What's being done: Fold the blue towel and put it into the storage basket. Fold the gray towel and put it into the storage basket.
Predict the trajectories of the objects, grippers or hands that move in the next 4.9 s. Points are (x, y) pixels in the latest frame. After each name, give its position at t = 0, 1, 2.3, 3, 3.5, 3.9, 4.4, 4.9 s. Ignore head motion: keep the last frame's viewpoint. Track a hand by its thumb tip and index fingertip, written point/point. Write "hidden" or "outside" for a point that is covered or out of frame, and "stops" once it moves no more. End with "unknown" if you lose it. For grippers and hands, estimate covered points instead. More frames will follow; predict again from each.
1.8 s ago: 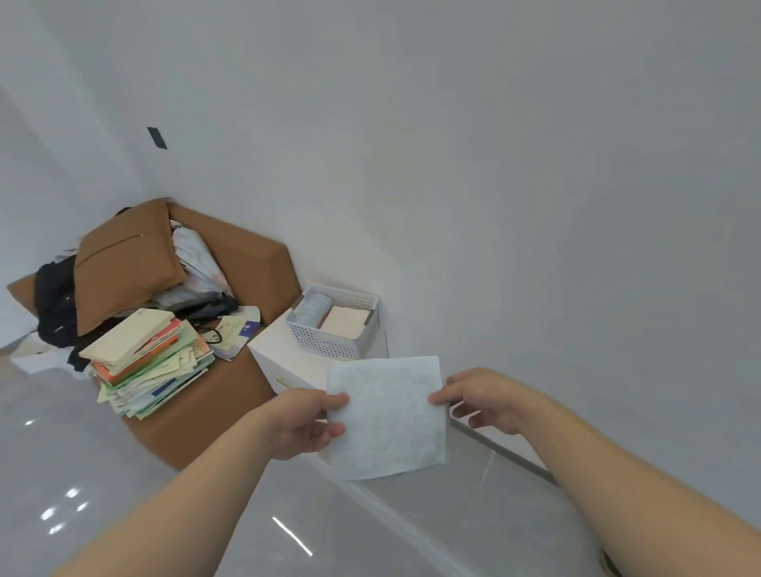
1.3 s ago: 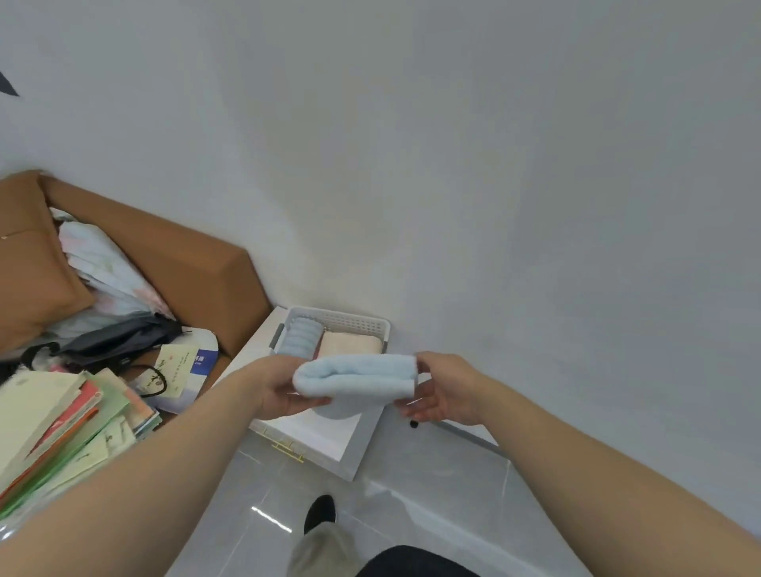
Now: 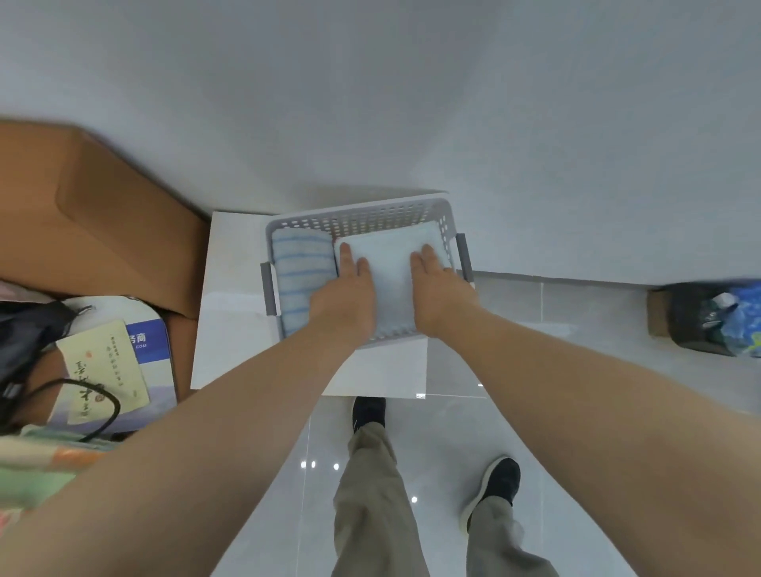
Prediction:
left hand: (353, 311)/(357, 250) outside outside outside outside outside outside outside

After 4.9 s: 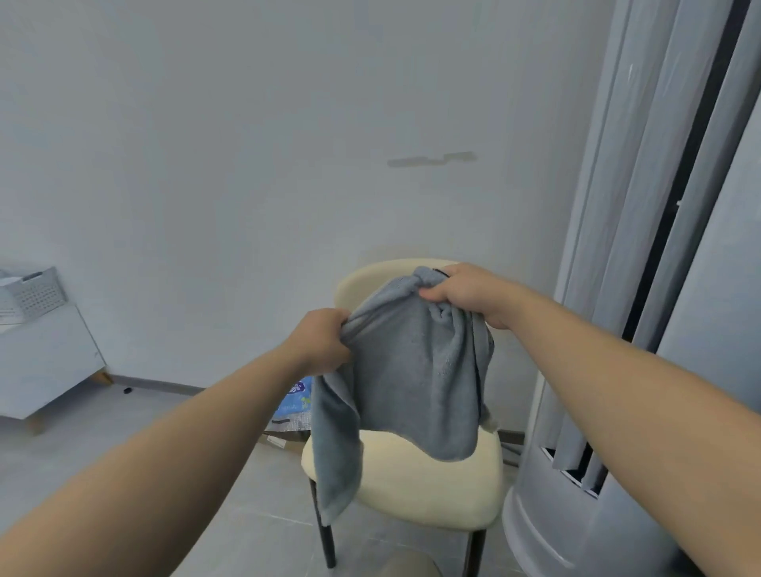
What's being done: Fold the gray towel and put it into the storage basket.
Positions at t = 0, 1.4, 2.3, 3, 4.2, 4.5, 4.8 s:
gray towel with patterned border: (404, 369) (419, 379) (400, 407) (391, 415) (360, 368) (382, 348) (395, 370)
left hand: (341, 352)/(344, 342) (324, 305)/(307, 327) (361, 315)/(360, 301) (384, 335)/(383, 312) (300, 256)/(307, 256) (284, 290)/(294, 278) (279, 309)/(299, 308)
right hand: (419, 294)/(418, 297) (489, 302)/(510, 310) (417, 327)/(416, 304) (415, 334)/(384, 300) (449, 342)/(454, 336) (468, 284)/(466, 271) (474, 302)/(486, 303)

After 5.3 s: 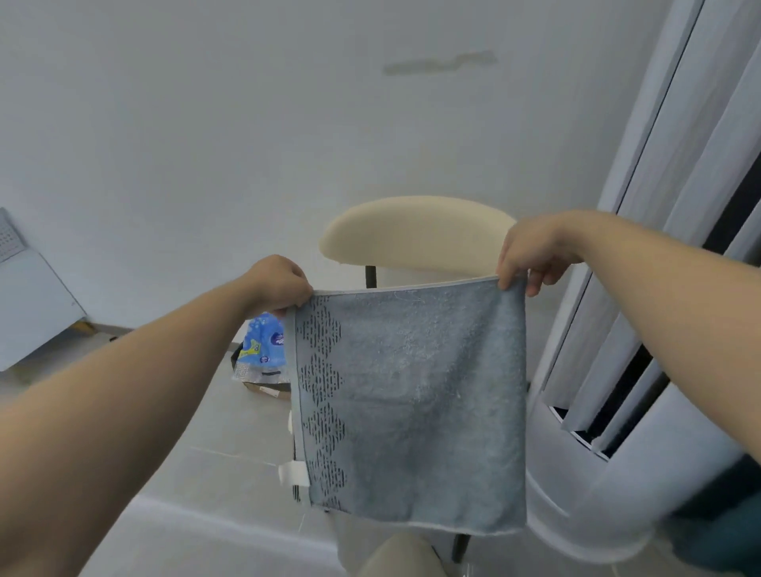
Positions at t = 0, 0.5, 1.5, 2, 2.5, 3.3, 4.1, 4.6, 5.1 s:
gray towel with patterned border: (410, 407) (412, 394) (402, 385) (402, 386) (403, 391) (401, 395) (403, 395) (394, 403) (362, 390)
left hand: (293, 296)/(299, 303) (331, 321)/(335, 323) (339, 363)/(339, 361) (328, 383)/(331, 382) (327, 422)/(331, 419) (414, 378)/(401, 354) (346, 389)/(350, 391) (371, 392)/(352, 406) (335, 405)/(328, 402)
right hand: (508, 288)/(510, 281) (478, 313)/(477, 320) (457, 357)/(467, 368) (483, 363)/(484, 358) (490, 403)/(483, 402) (465, 366)/(481, 385) (386, 393)/(387, 392) (382, 396)/(377, 385) (376, 367)/(385, 371)

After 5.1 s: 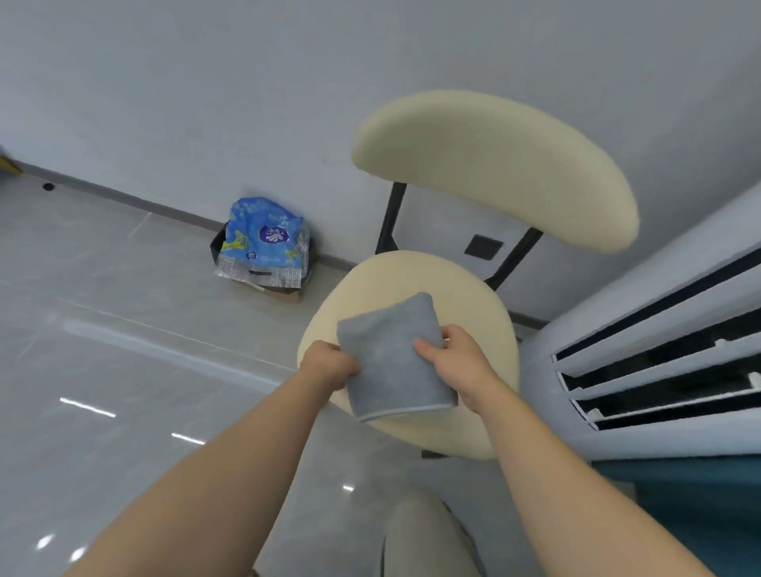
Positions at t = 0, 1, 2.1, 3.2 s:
gray towel with patterned border: (395, 359) hidden outside outside

